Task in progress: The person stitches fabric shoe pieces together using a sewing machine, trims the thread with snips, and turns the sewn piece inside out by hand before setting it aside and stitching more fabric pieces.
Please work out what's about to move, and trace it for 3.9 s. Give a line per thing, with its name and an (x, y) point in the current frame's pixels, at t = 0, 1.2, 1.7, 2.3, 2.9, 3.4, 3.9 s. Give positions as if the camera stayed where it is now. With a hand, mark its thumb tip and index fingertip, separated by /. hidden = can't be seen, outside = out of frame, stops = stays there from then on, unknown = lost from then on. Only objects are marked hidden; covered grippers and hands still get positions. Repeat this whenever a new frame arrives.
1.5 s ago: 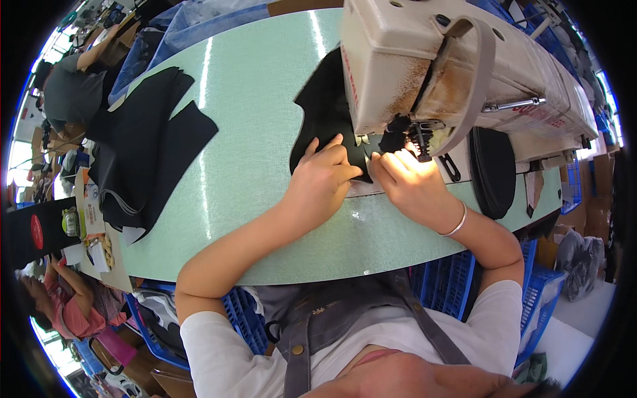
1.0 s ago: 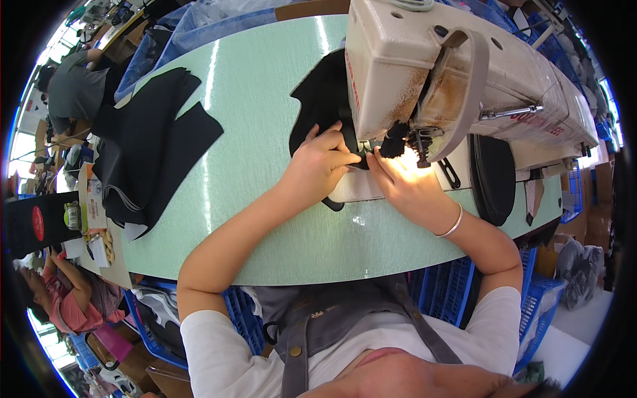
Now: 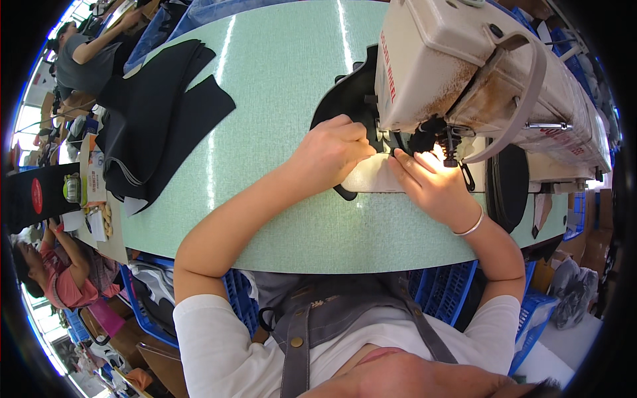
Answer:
left hand: (363, 160)/(370, 152) (339, 158)/(343, 156) (343, 168)/(344, 169) (348, 173)/(349, 174) (331, 173)/(356, 158) (351, 183)/(367, 171) (356, 167)/(371, 155)
right hand: (406, 173)/(395, 158) (406, 154)/(404, 144) (400, 158)/(412, 148) (405, 157)/(398, 144) (421, 169)/(415, 161) (408, 183)/(404, 173) (404, 172)/(387, 152)

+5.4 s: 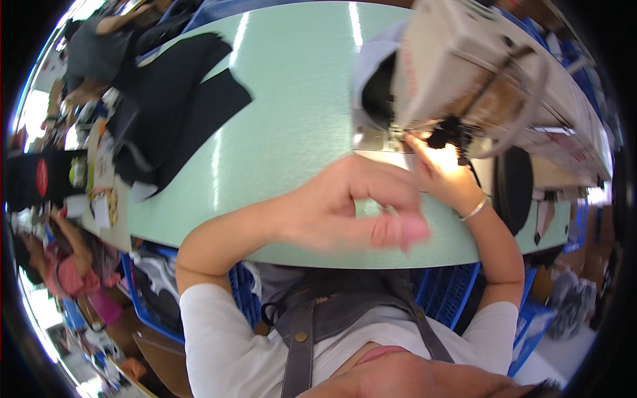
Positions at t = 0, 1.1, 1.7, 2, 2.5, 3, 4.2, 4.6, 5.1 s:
large black fabric shoe upper panel: (161, 90) (161, 90) (161, 90) (161, 90) (154, 91) (127, 97) (313, 219) (319, 238) (322, 239)
black oval fabric sole piece: (514, 187) (514, 187) (514, 187) (514, 187) (511, 186) (519, 214) (491, 173) (486, 176) (484, 176)
left hand: (399, 243)/(398, 235) outside outside (247, 81)/(225, 61) (198, 78)/(187, 77) (119, 81)/(128, 87) (361, 198)/(369, 150) (373, 211)/(378, 163) (377, 209)/(383, 159)
right hand: (425, 158)/(411, 139) (506, 146)/(520, 135) (505, 138)/(523, 122) (503, 137)/(521, 120) (518, 130)/(533, 117) (524, 174)/(527, 150) (431, 174)/(415, 151) (424, 177)/(410, 155) (417, 179)/(406, 156)

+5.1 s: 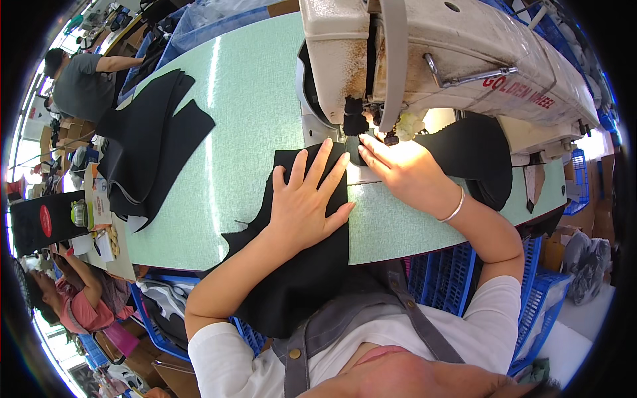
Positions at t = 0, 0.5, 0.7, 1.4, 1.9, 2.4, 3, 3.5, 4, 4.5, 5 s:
large black fabric shoe upper panel: (297, 242) (294, 228) (293, 223) (293, 215) (292, 218) (292, 215) (291, 217) (293, 218) (293, 216) (295, 213) (298, 207)
black oval fabric sole piece: (443, 150) (446, 148) (448, 148) (449, 147) (449, 149) (450, 147) (451, 147) (452, 147) (456, 146) (454, 149) (441, 185)
left hand: (347, 205)/(342, 156) (349, 197)/(346, 150) (351, 195)/(346, 149) (350, 189)/(343, 151) (351, 192)/(341, 154) (352, 193)/(340, 154) (352, 193)/(341, 153) (353, 196)/(343, 155) (327, 213)/(342, 155) (335, 211)/(341, 151) (343, 220)/(341, 150)
right hand: (382, 169)/(366, 149) (385, 166)/(372, 147) (384, 162)/(373, 145) (385, 158)/(373, 143) (383, 160)/(366, 145) (380, 154)/(368, 142) (382, 155)/(368, 142) (384, 158)/(368, 144) (383, 155)/(384, 145) (383, 157)/(388, 152) (382, 162)/(379, 152)

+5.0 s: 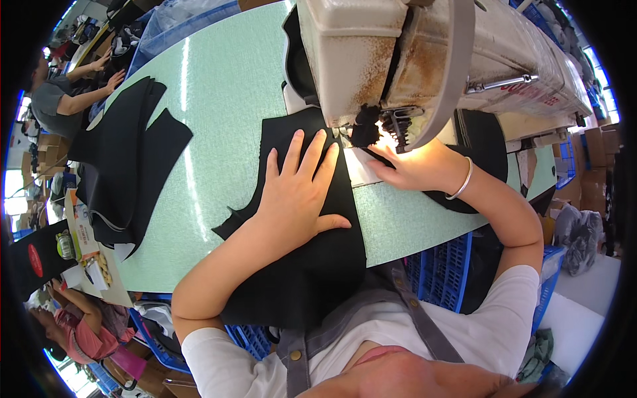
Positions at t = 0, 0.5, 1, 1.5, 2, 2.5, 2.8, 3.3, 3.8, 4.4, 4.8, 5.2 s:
large black fabric shoe upper panel: (297, 221) (292, 202) (285, 179) (278, 170) (270, 150) (267, 153) (267, 147) (258, 132) (255, 119) (248, 107) (246, 100) (251, 106)
black oval fabric sole piece: (440, 179) (396, 204) (392, 188) (391, 187) (384, 175) (381, 174) (383, 166) (374, 154) (371, 148) (359, 138) (366, 131) (374, 126)
left hand: (340, 222)/(332, 149) (345, 224)/(336, 149) (341, 218)/(340, 144) (333, 226)/(340, 157) (322, 238)/(327, 209) (327, 254)/(328, 247) (331, 243)/(331, 238) (322, 217)/(320, 213) (326, 188)/(329, 184) (320, 162)/(331, 151) (325, 158)/(336, 144) (329, 155)/(336, 147)
right hand: (377, 159)/(373, 149) (370, 171)/(350, 138) (368, 156)/(362, 140) (366, 174)/(366, 149) (368, 158)/(362, 134) (375, 177)/(359, 157) (378, 167)/(359, 144) (378, 158)/(355, 136) (372, 153)/(355, 133) (370, 152)/(372, 143) (386, 148)/(372, 135) (392, 144)/(375, 131)

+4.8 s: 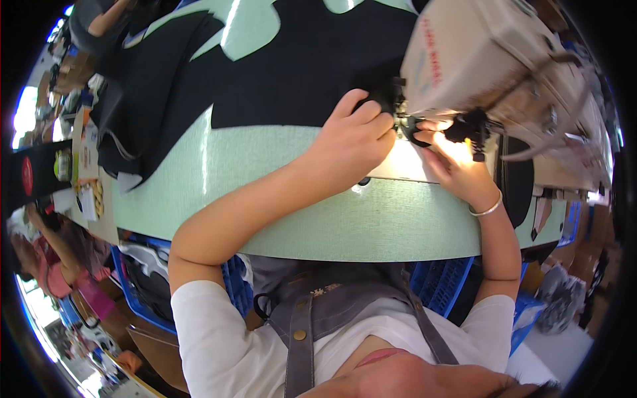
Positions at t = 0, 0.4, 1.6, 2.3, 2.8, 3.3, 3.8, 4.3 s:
large black fabric shoe upper panel: (314, 62) (295, 74) (334, 84) (341, 79) (341, 81) (344, 76) (338, 86) (342, 86)
left hand: (376, 143)/(390, 134) (380, 142)/(389, 137) (370, 152)/(386, 141) (371, 143)/(383, 132) (364, 157)/(375, 151) (373, 147)/(377, 141) (370, 156)/(377, 150) (357, 155)/(377, 141)
right hand: (429, 154)/(421, 137) (437, 151)/(427, 134) (421, 151)/(426, 141) (417, 146)/(408, 135) (421, 150)/(422, 140) (420, 144)/(415, 131) (421, 156)/(403, 136) (420, 152)/(413, 138)

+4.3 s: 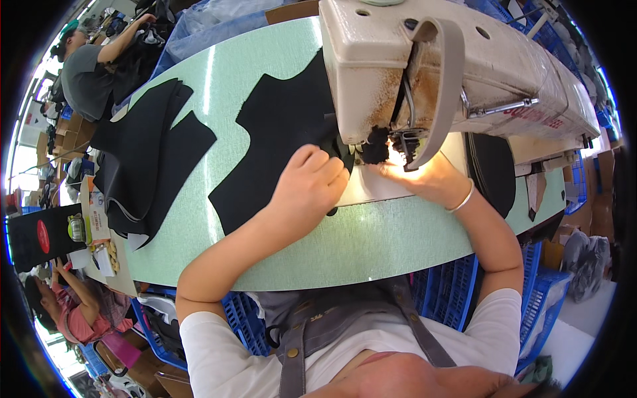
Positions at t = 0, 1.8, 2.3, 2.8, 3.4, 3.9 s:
black and grey sewn fabric bootie: hidden hidden hidden (404, 7) (387, 3) (263, 47)
large black fabric shoe upper panel: (287, 134) (307, 134) (295, 167) stops
black thread snips: (449, 168) (449, 168) (428, 140) (421, 133) (426, 137) (432, 136)
left hand: (328, 187)/(342, 170) (312, 209)/(310, 195) (351, 20)/(356, 3) (400, 40)/(411, 38) (384, 49)/(398, 46) (345, 63)/(334, 61)
right hand: (389, 169)/(377, 159) (419, 120)/(409, 110) (439, 152)/(440, 126) (445, 151)/(449, 142) (447, 154)/(452, 143) (451, 147)/(446, 130)

